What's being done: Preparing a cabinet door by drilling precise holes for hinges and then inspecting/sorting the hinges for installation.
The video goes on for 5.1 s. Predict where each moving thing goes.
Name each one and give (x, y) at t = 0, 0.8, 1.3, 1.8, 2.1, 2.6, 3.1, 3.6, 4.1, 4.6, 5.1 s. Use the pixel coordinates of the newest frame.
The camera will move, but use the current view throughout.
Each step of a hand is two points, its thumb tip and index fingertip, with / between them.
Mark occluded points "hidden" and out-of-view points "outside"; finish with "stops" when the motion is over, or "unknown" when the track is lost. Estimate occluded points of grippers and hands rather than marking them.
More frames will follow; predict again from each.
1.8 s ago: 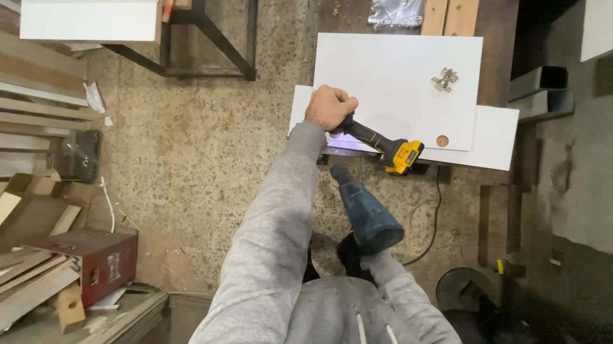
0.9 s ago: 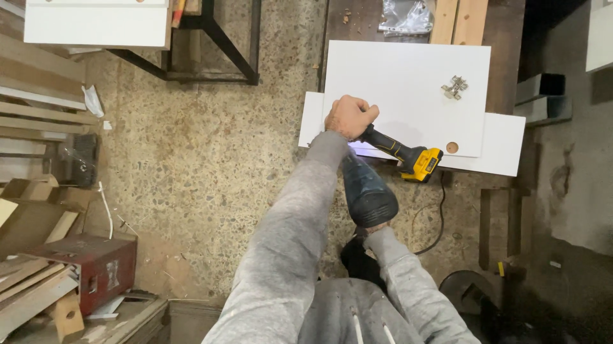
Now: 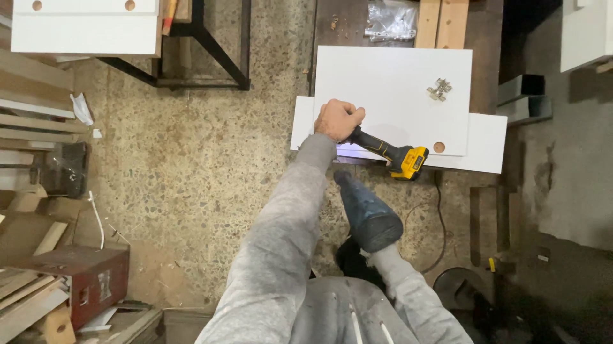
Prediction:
yellow and black cordless drill: (374, 145) (365, 153) (394, 147) (396, 160) (384, 157) (380, 140) (255, 179) (209, 197) (200, 196) (205, 236) (211, 198)
blue heat gun: hidden outside outside outside outside (524, 236) (451, 211) (433, 203) (431, 185) (379, 144) (386, 144)
left hand: (363, 112)/(358, 120) (354, 118)/(348, 126) (388, 120)/(367, 125) (390, 157)/(364, 130) (359, 160)/(360, 137) (348, 140)/(343, 134) (268, 204)/(258, 193) (228, 215)/(227, 210) (223, 216)/(225, 206) (226, 252)/(225, 247) (227, 219)/(226, 215)

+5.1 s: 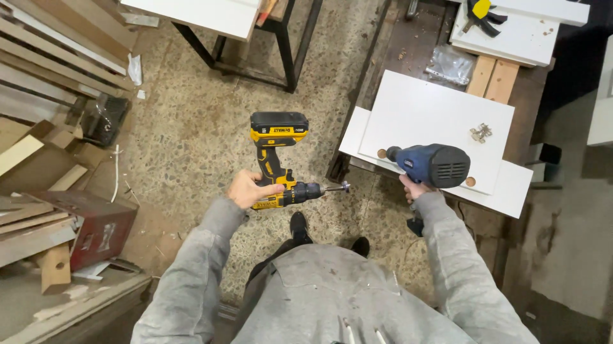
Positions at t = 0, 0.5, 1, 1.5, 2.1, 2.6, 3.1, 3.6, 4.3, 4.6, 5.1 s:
yellow and black cordless drill: (272, 166) (282, 149) (333, 121) (415, 105) (416, 98) (404, 101) stops
blue heat gun: (432, 165) (444, 178) (482, 215) (498, 192) (512, 177) (499, 174) stops
metal cabinet hinge: (481, 133) (481, 133) (481, 133) (481, 133) (481, 133) (488, 140) (393, 157) (385, 159) (381, 161) stops
left hand: (279, 189)/(275, 187) (289, 172)/(282, 169) (340, 141)/(331, 145) (423, 118)/(409, 130) (410, 123)/(397, 110) (330, 183)/(322, 176) (342, 194)/(339, 190) (362, 178)/(370, 171) (360, 180)/(364, 176) (361, 177)/(364, 176) (362, 174)/(362, 176)
right hand: (399, 177)/(406, 182) (417, 189)/(419, 196) (479, 229)/(489, 229) (491, 212)/(525, 199) (500, 198)/(537, 182) (493, 146)/(501, 137) (394, 168)/(397, 162) (385, 176)/(384, 159) (389, 186)/(393, 178) stops

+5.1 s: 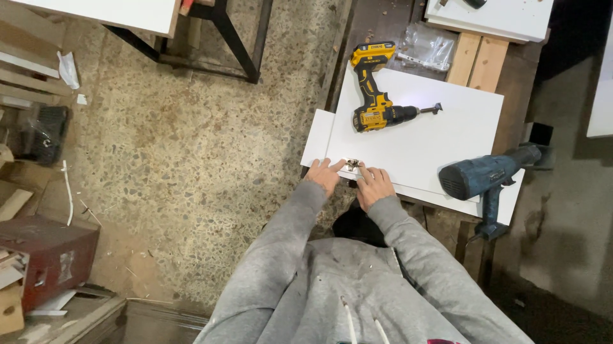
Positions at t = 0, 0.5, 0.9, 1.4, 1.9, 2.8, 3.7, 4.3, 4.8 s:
yellow and black cordless drill: (371, 93) (371, 93) (371, 93) (371, 93) (371, 89) (404, 172) (385, 175) (385, 164) (387, 152)
metal cabinet hinge: (351, 165) (353, 164) (348, 166) (415, 149) (458, 127) stops
left hand: (331, 182)/(331, 183) (330, 180)/(333, 180) (344, 177)/(350, 164) (411, 144)/(411, 137) (389, 128)/(398, 105) (252, 218)/(253, 215) (267, 213)/(270, 207) (379, 153)/(375, 141) (400, 141)/(390, 147)
right hand: (361, 193)/(362, 181) (359, 194)/(362, 182) (411, 195)/(420, 188) (463, 196)/(496, 181) (466, 217)/(480, 200) (389, 185)/(401, 184) (381, 189)/(391, 183) (385, 179)/(401, 170) (386, 171)/(398, 162)

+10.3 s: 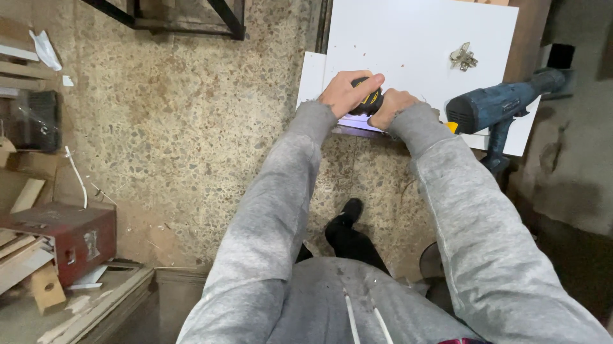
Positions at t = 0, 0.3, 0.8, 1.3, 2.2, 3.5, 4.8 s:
yellow and black cordless drill: (371, 98) (371, 98) (370, 97) (387, 108) (377, 255) (294, 330) (265, 338)
blue heat gun: (496, 105) (496, 105) (496, 105) (496, 105) (496, 105) (501, 252) (453, 112)
left hand: (381, 79)/(376, 94) (381, 78)/(376, 92) (381, 77)/(376, 93) (331, 79)/(343, 87) (376, 214)/(390, 227) (352, 315)/(337, 301) (320, 322)/(302, 308)
right hand: (376, 124)/(389, 108) (376, 124)/(389, 110) (376, 124)/(389, 112) (378, 137)/(397, 126) (381, 277)/(386, 242) (519, 214)/(548, 192) (413, 143)/(422, 143)

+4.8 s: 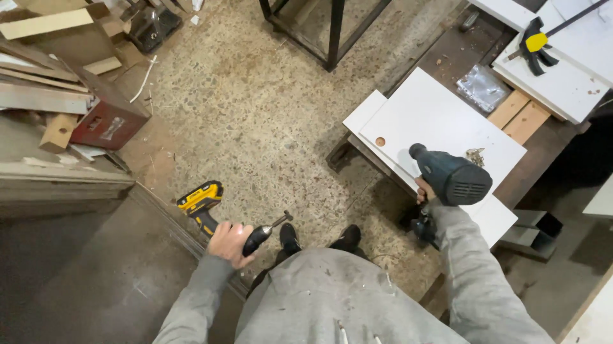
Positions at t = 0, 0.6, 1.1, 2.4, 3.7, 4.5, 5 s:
yellow and black cordless drill: (213, 225) (229, 258) (286, 207) outside outside stops
blue heat gun: (450, 176) (426, 160) (430, 174) outside outside stops
metal cabinet hinge: (475, 156) (475, 156) (475, 156) (475, 156) (475, 156) (505, 218) (487, 226)
left hand: (254, 256)/(251, 232) (267, 276)/(258, 248) (311, 231)/(307, 211) outside (524, 143)/(528, 130) (378, 149)/(370, 134) (393, 133)/(375, 131)
right hand: (410, 182)/(416, 187) (398, 174)/(404, 180) (400, 185)/(406, 195) outside (510, 226)/(519, 221) (504, 205)/(510, 209) (496, 216)/(494, 216)

